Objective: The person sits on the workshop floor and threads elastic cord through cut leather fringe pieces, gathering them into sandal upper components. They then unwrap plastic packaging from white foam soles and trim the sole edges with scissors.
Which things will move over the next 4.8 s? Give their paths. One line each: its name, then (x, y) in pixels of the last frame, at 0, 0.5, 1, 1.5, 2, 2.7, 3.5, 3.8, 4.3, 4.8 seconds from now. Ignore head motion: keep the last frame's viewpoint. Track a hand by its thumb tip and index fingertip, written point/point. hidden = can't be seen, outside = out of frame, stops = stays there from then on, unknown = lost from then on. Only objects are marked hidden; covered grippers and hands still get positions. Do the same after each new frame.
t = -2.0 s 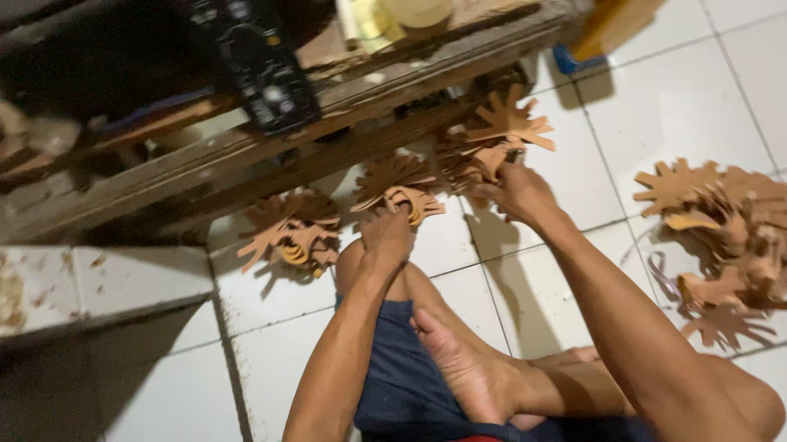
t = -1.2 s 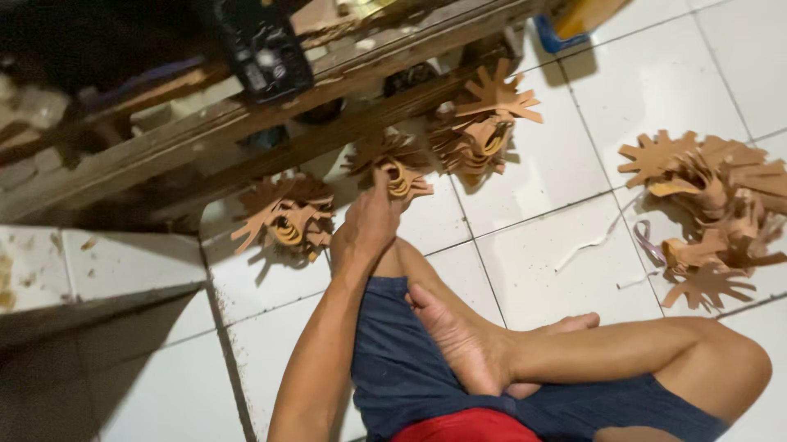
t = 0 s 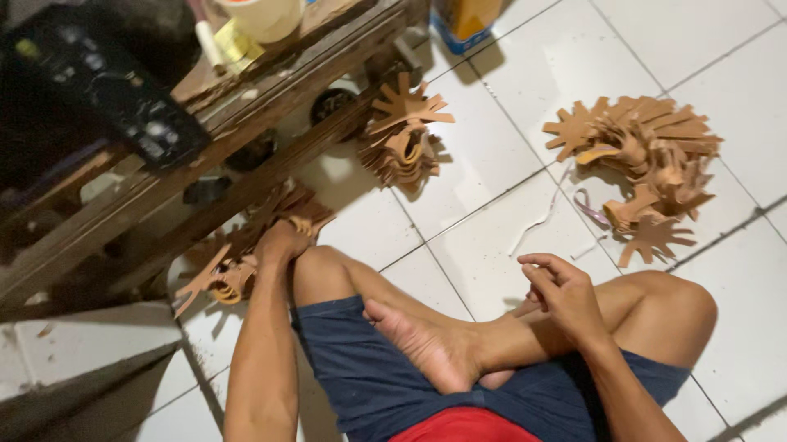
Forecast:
stack of tan leather fringe pieces: (403, 138) (403, 138) (403, 138) (395, 150) (420, 136) stops
large bundle of tan leather fringe pieces: (642, 169) (642, 169) (642, 169) (642, 169) (642, 169) (628, 164) (629, 166) (630, 170) (646, 184) (670, 183)
nested bunch of tan leather fringe pieces: hidden hidden hidden hidden hidden hidden hidden hidden (457, 128) (414, 220)
left hand: (315, 239)/(300, 231) (306, 238)/(289, 240) (379, 185)/(355, 140) (403, 140)/(365, 131) (456, 183)/(446, 160) (582, 166)/(579, 166) (586, 186)/(577, 187) (592, 181)/(579, 177) (488, 169)/(480, 176) (431, 234)/(425, 230)
right hand: (528, 270)/(520, 262) (546, 267)/(539, 258) (548, 264)/(546, 252) (624, 259)/(632, 248) (543, 231)/(569, 208) (581, 193)/(595, 186) (603, 196)/(596, 194) (602, 196)/(598, 197) (611, 187)/(609, 195) (567, 206)/(566, 191)

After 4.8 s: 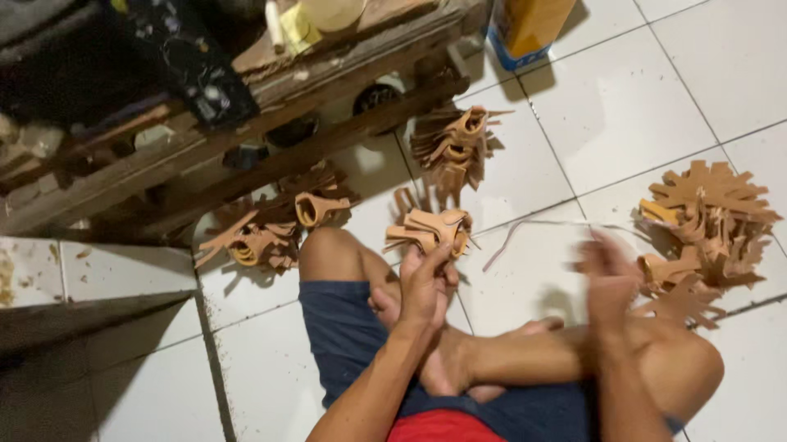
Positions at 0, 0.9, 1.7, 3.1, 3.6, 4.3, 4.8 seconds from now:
nested bunch of tan leather fringe pieces: (430, 223) (444, 241) (437, 278) (341, 173) (337, 192) (300, 198) (300, 198)
left hand: (444, 241)/(439, 236) (435, 264)/(442, 260) (393, 238)/(426, 245) (296, 251)/(289, 237) (323, 201)/(330, 201) (309, 200)/(274, 182) (552, 263)/(558, 249)
right hand: (588, 240)/(590, 226) (449, 275)/(452, 266) (443, 228)/(440, 241) (354, 250)/(343, 223) (339, 240)/(327, 209) (606, 296)/(626, 281) (630, 320)/(637, 307)

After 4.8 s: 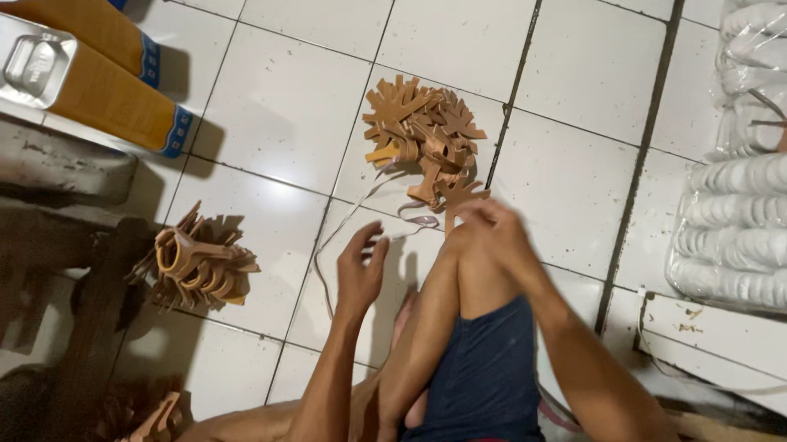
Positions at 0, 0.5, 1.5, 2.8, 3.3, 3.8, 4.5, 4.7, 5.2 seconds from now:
few tan leather fringe pieces: (450, 192) (455, 190) (492, 178) (345, 336) (348, 334) (357, 331) (502, 182) (505, 176) (371, 218)
thin pale cord: (350, 214) (350, 214) (350, 214) (350, 214) (350, 214) (350, 214) (368, 213) (360, 234) (264, 392)
left hand: (384, 241)/(379, 224) (403, 161)/(394, 158) (424, 223)/(424, 211) (346, 335)/(356, 326) (345, 347)/(351, 324) (348, 353)/(365, 333) (349, 247)/(343, 249) (328, 287)/(327, 292) outside
right hand: (468, 220)/(464, 205) (409, 214)/(437, 199) (473, 204)/(464, 214) (414, 357)/(404, 339) (394, 388)/(373, 373) (390, 393)/(378, 382) (492, 207)/(492, 199) (499, 201)/(497, 193) (378, 254)/(384, 236)

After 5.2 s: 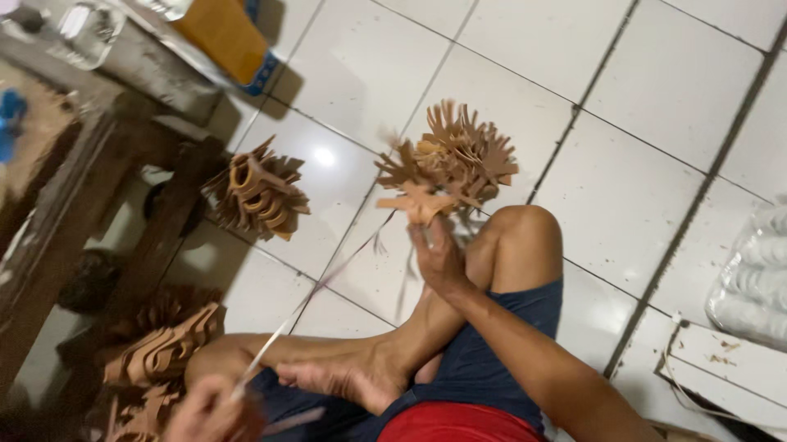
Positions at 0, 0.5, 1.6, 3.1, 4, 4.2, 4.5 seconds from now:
large bundle of tan leather fringe pieces: (465, 155) (465, 155) (465, 155) (449, 162) (433, 174) (399, 189) (373, 208)
few tan leather fringe pieces: (416, 192) (450, 180) (522, 207) (563, 190) (517, 170) (493, 151) (433, 189)
thin pale cord: (307, 300) outside (335, 263) hidden hidden hidden hidden
left hand: (221, 376)/(231, 370) outside (338, 305)/(334, 285) (406, 187)/(406, 187) (461, 207)/(460, 209) (403, 218)/(404, 222) (385, 230)/(391, 230)
right hand: (415, 226)/(424, 211) (441, 203)/(446, 190) (505, 237)/(520, 213) (545, 206)/(542, 200) (489, 192)/(487, 182) (494, 182)/(488, 167) (428, 244)/(425, 222)

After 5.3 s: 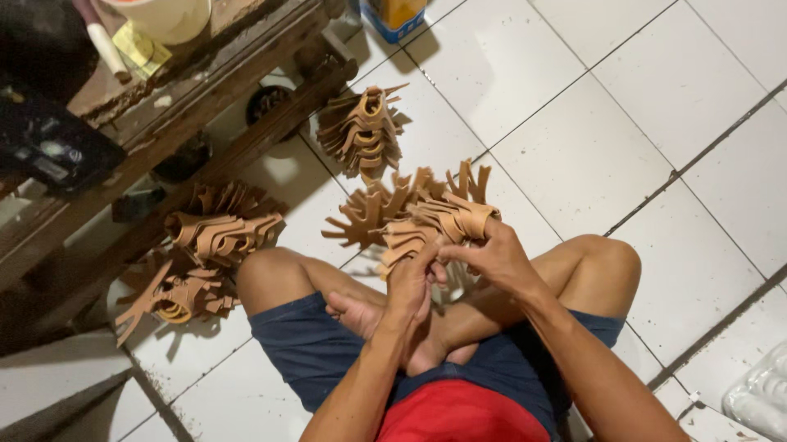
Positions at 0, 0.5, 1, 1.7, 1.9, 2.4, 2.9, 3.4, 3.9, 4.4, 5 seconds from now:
large bundle of tan leather fringe pieces: (412, 219) (412, 231) (411, 229) (412, 217) (414, 214) (408, 213) (405, 218) (409, 223) (403, 228) (400, 232) (398, 217)
left hand: (434, 243)/(442, 252) (409, 258)/(432, 257) (407, 254)/(420, 246) (402, 232)/(406, 233) (421, 238)/(419, 227) (430, 246)/(434, 243) (385, 248)/(397, 245) (410, 247)/(404, 241) (410, 246)/(394, 242) (384, 252)/(400, 251) (424, 255)/(421, 243)
right hand: (449, 245)/(449, 232) (456, 245)/(452, 240) (474, 239)/(451, 239) (439, 240)/(431, 236) (434, 234)/(429, 234) (413, 240)/(418, 199) (419, 241)/(418, 233) (436, 243)/(432, 239) (439, 247)/(430, 249) (422, 257)/(417, 251) (398, 245)/(401, 202)

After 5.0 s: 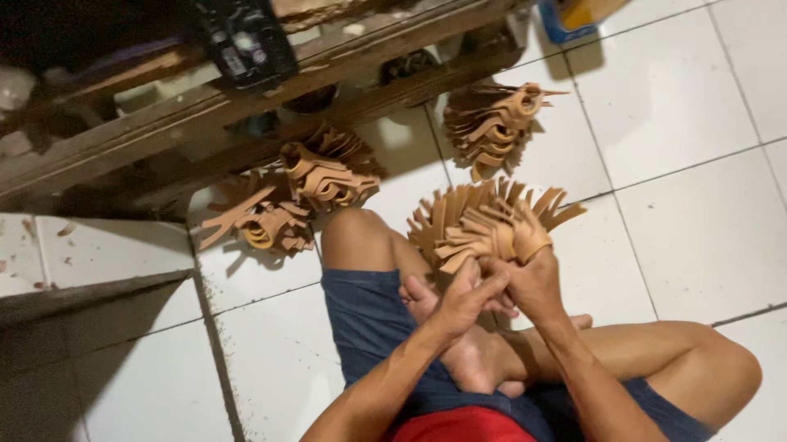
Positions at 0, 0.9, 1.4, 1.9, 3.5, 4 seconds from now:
large bundle of tan leather fringe pieces: (489, 226) (426, 169) (419, 159) (395, 159) hidden hidden
left hand: (502, 273)/(498, 260) (365, 202)/(343, 177) (407, 178)/(397, 166) (404, 200)/(395, 188) (527, 297)/(528, 305) (508, 236)/(527, 247)
right hand: (485, 255)/(504, 213) (418, 209)/(421, 208) (409, 197)/(409, 186) (429, 216)/(430, 188) unknown

